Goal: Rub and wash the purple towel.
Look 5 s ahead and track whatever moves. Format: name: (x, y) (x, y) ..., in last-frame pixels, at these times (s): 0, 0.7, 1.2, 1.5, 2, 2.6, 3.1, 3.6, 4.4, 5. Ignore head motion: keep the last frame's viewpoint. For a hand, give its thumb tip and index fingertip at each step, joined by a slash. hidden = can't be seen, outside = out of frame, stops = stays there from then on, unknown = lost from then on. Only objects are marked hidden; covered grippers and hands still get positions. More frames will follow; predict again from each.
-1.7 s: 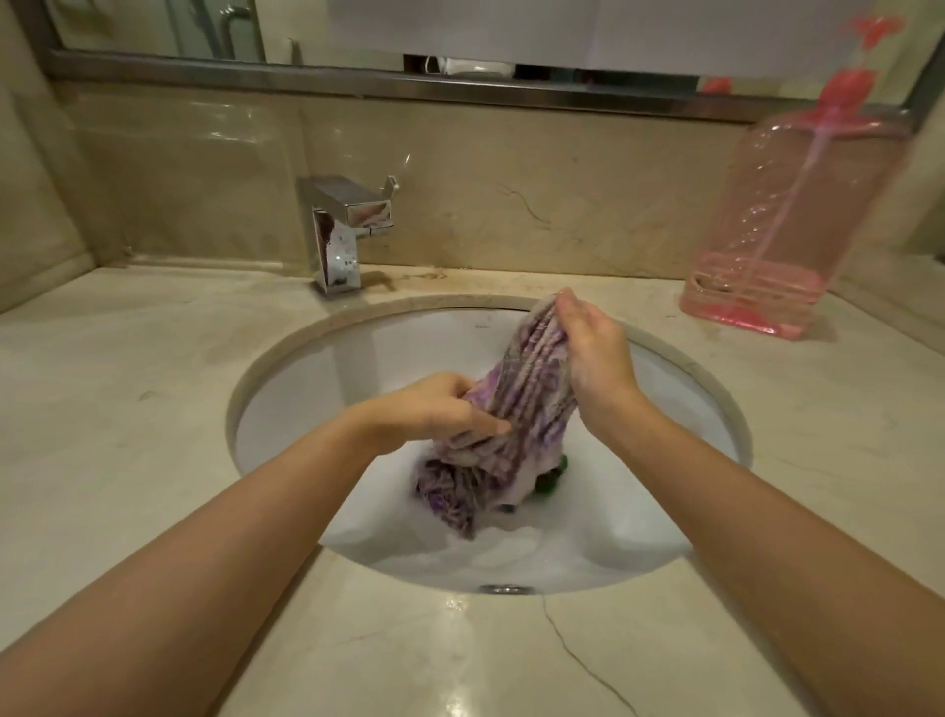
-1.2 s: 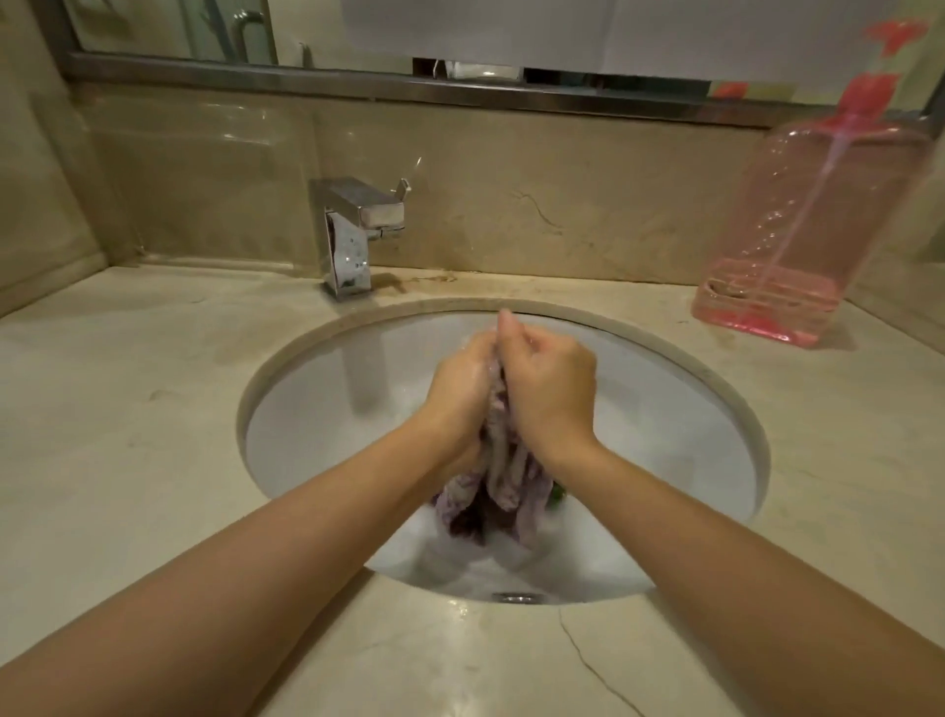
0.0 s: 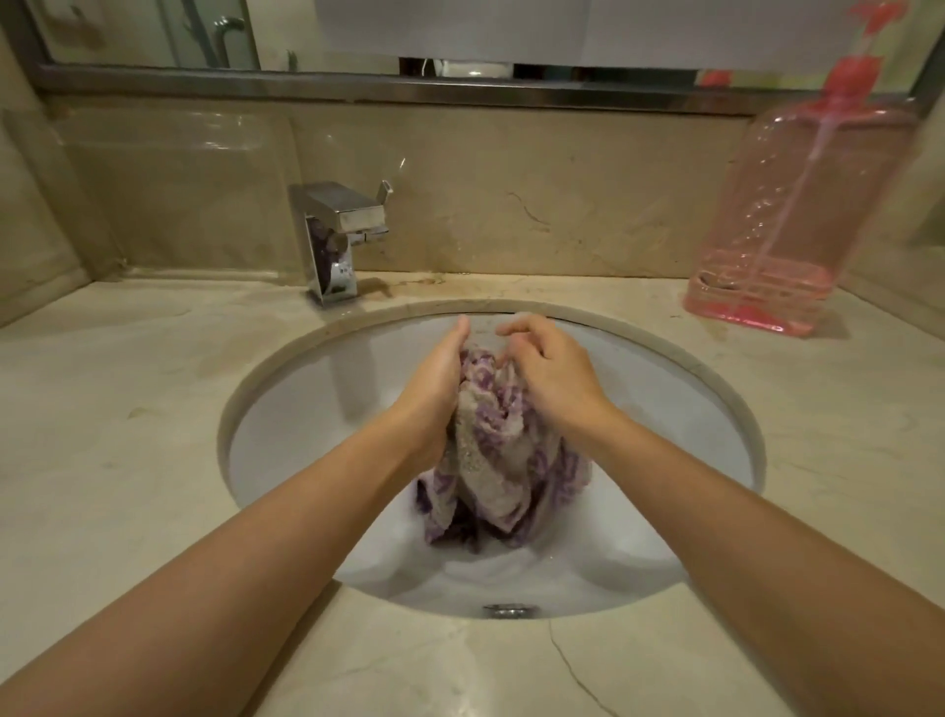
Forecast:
purple patterned towel: (495, 451) (512, 424) (484, 481) (485, 488) (489, 478) (486, 435) (493, 450) (494, 428) (474, 490) (495, 449)
left hand: (474, 318)/(524, 371) (509, 339)/(503, 363) (473, 339)/(495, 363) (470, 341)/(498, 361) (466, 345)/(503, 361) (444, 300)/(489, 341) (530, 358)/(529, 398) (492, 325)/(508, 347) (465, 349)/(490, 366) (461, 333)/(486, 358)
right hand: (507, 325)/(492, 345) (603, 280)/(603, 343) (475, 318)/(479, 385) (473, 311)/(474, 374) (478, 315)/(472, 376) (520, 320)/(527, 307) (529, 302)/(519, 346) (522, 308)/(518, 348) (454, 343)/(457, 374) (501, 340)/(509, 372)

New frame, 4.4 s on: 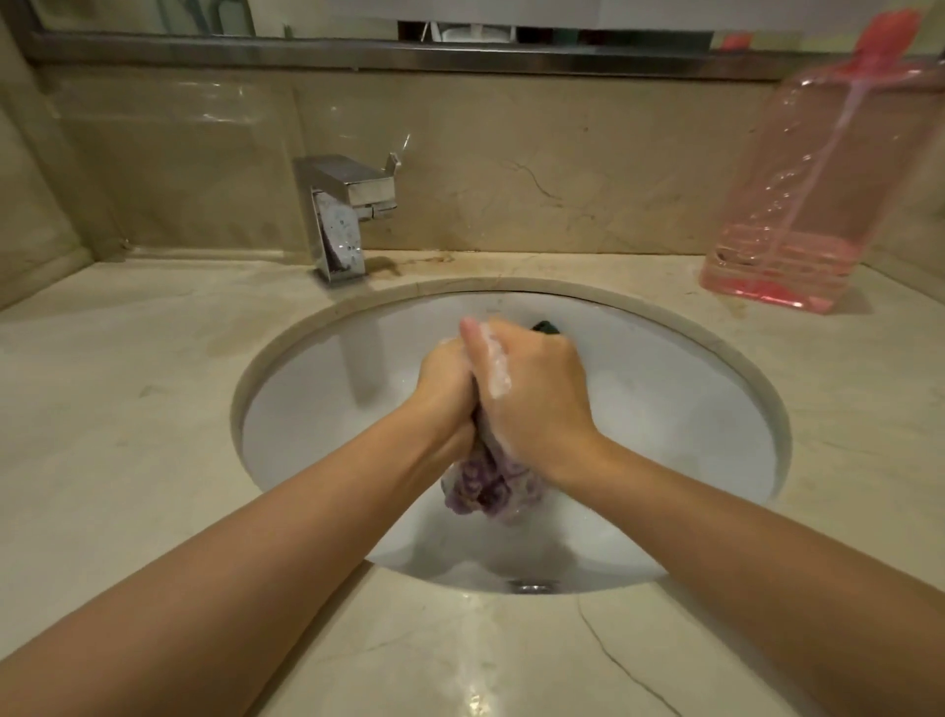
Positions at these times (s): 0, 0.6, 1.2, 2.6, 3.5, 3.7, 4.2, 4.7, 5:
purple patterned towel: (490, 470) (508, 430) (499, 417) (512, 431) (531, 406) (538, 392) (520, 429) (516, 424) (517, 396)
left hand: (478, 328)/(505, 345) (474, 311)/(498, 338) (508, 299)/(468, 352) (522, 360)/(555, 359) (528, 402)/(494, 387) (510, 341)/(504, 379) (509, 315)/(506, 308) (501, 318)/(513, 325) (522, 340)/(531, 383)
right hand: (468, 321)/(471, 353) (514, 319)/(522, 352) (520, 348)/(520, 349) (529, 283)/(537, 346) (543, 340)/(545, 372) (556, 320)/(545, 347) (514, 294)/(521, 337) (524, 295)/(528, 340) (592, 278)/(588, 315)

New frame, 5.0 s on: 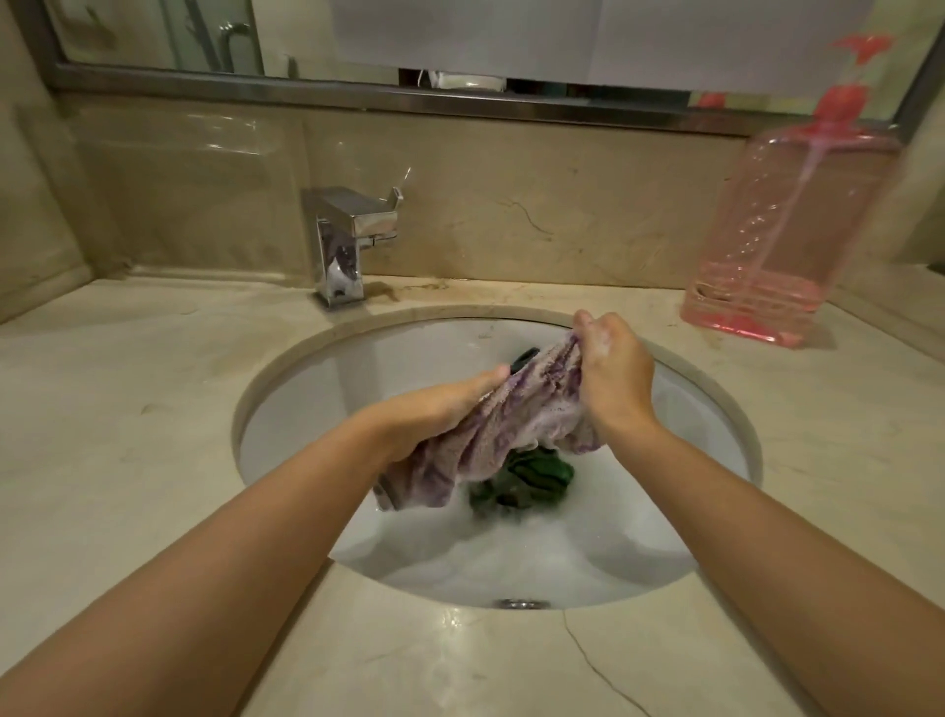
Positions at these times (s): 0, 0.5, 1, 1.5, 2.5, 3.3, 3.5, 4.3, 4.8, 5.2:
purple patterned towel: (509, 418) (530, 421) (510, 437) (491, 395) (488, 418) (510, 429) (487, 441) (512, 423) (497, 452) (484, 408)
left hand: (515, 366)/(523, 407) (505, 408)/(489, 416) (505, 441)/(474, 437) (479, 316)/(482, 350) (470, 377)/(503, 382) (450, 310)/(465, 355) (463, 318)/(469, 335) (491, 377)/(487, 398) (487, 359)/(493, 396) (468, 321)/(449, 306)
right hand: (581, 309)/(577, 343) (597, 388)/(604, 394) (505, 396)/(522, 426) (498, 330)/(508, 387) (492, 345)/(494, 384) (503, 372)/(498, 385) (474, 377)/(477, 394) (560, 363)/(551, 322) (492, 389)/(467, 381) (485, 362)/(470, 389)

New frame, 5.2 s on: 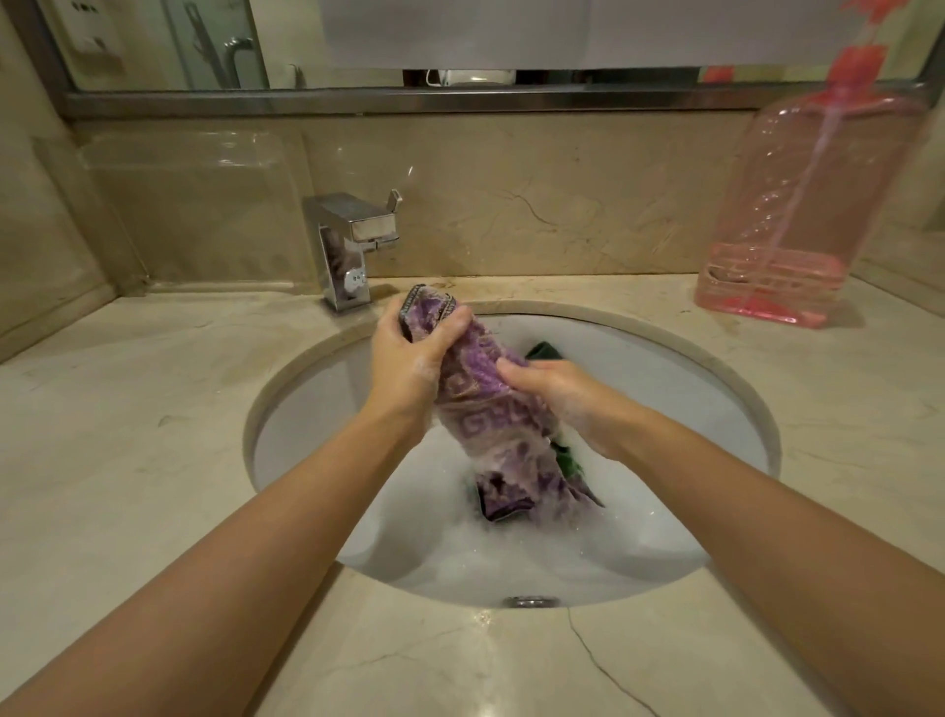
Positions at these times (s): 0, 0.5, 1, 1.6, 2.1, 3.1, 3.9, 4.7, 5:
purple patterned towel: (490, 407) (515, 450) (513, 456) (521, 446) (515, 400) (503, 433) (515, 392) (487, 399) (526, 393)
left hand: (470, 320)/(449, 306) (502, 347)/(542, 374) (473, 342)/(519, 370) (441, 300)/(505, 340) (489, 348)/(493, 359) (503, 351)/(529, 373) (547, 447)/(531, 429) (493, 305)/(481, 267) (539, 378)/(520, 263)
right hand: (490, 361)/(477, 388) (505, 293)/(508, 359) (508, 337)/(515, 387) (512, 348)/(506, 385) (521, 325)/(515, 345) (504, 310)/(512, 354) (567, 292)/(548, 304) (469, 449)/(442, 420) (519, 405)/(494, 390)

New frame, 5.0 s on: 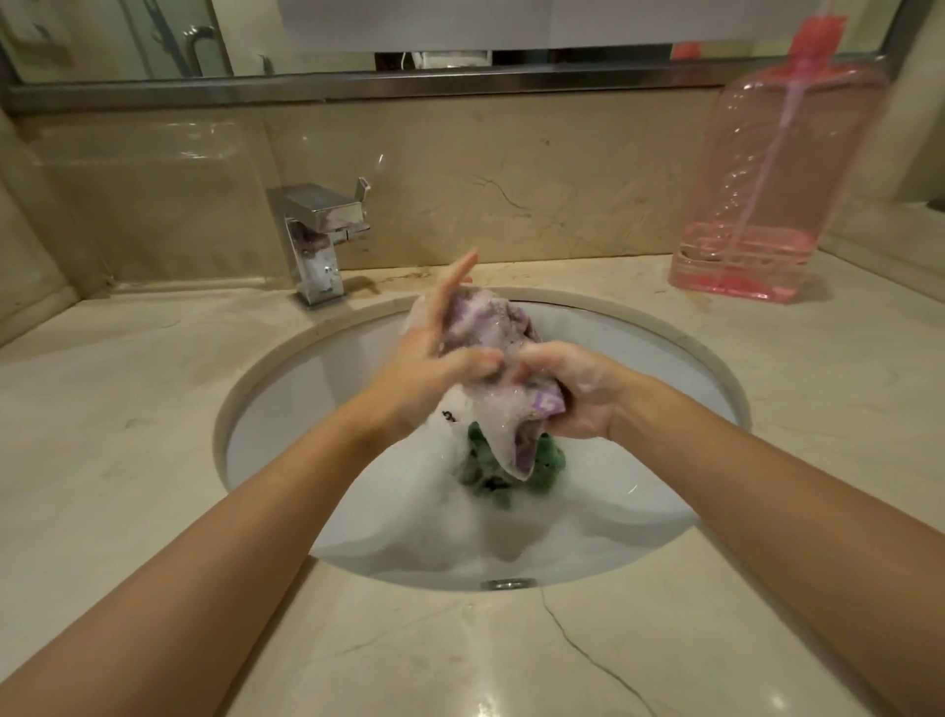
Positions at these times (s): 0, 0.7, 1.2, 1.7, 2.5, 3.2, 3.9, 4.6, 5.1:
purple patterned towel: (499, 377) (520, 403) (507, 421) (506, 374) (522, 385) (509, 378) (483, 416) (240, 325) (187, 350)
left hand: (509, 361)/(487, 246) (510, 396)/(528, 310) (489, 432)/(485, 420) (511, 415)/(527, 411) (508, 363)/(521, 342) (513, 424)/(494, 415) (522, 472)/(480, 447) (183, 315)/(180, 309) (182, 365)/(191, 315)
right hand: (494, 390)/(469, 376) (520, 412)/(475, 392) (523, 434)/(513, 424) (527, 392)/(517, 366) (497, 441)/(494, 419) (511, 370)/(498, 357) (518, 394)/(497, 391) (267, 353)/(250, 296) (296, 364)/(283, 346)

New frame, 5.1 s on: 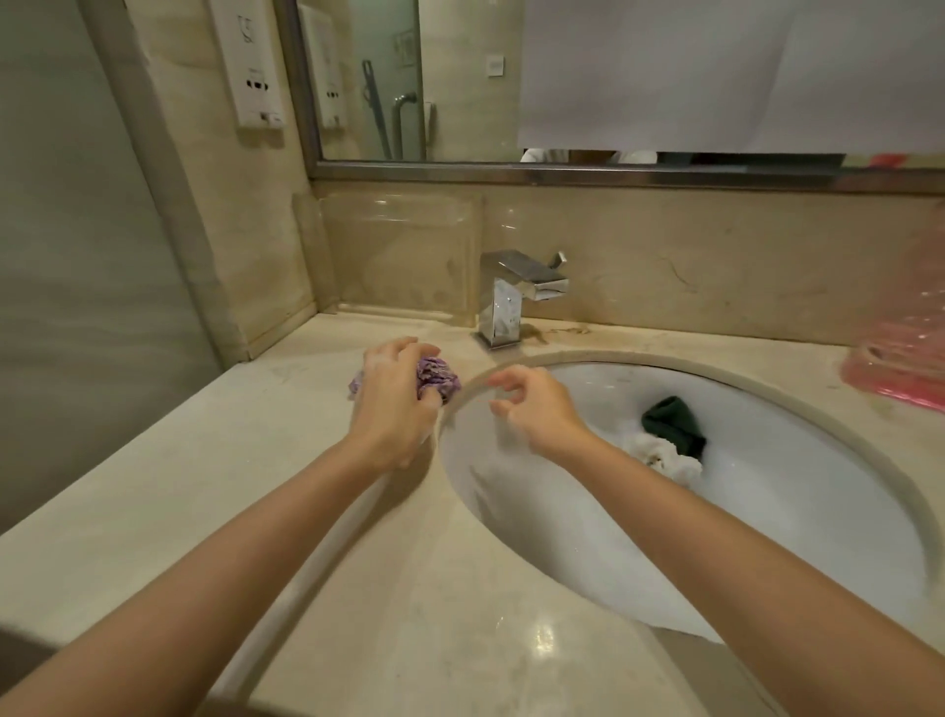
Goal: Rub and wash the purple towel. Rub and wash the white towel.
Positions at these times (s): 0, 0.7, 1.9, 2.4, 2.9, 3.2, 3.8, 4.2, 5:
white towel: (664, 460) (664, 460) (664, 460) (661, 469) (715, 459) (700, 458) (627, 488) (606, 494) (685, 436)
dark green towel: (675, 426) (675, 426) (675, 426) (675, 426) (675, 426) (675, 426) (680, 519) (676, 504) (718, 512)
left hand: (423, 389)/(430, 351) (591, 276)/(589, 265) (590, 321)/(569, 292) (577, 499)/(562, 503) (617, 493)/(593, 427) (628, 464)/(607, 435) (549, 427)/(550, 432) (538, 420)/(527, 413) (572, 419)/(558, 380)
right hand: (494, 401)/(484, 383) (667, 506)/(649, 497) (667, 494)/(654, 480) (658, 507)/(660, 462) (699, 384)/(689, 396) (675, 401)/(663, 409) (633, 487)/(647, 505) (681, 471)/(678, 462) (731, 332)/(707, 333)

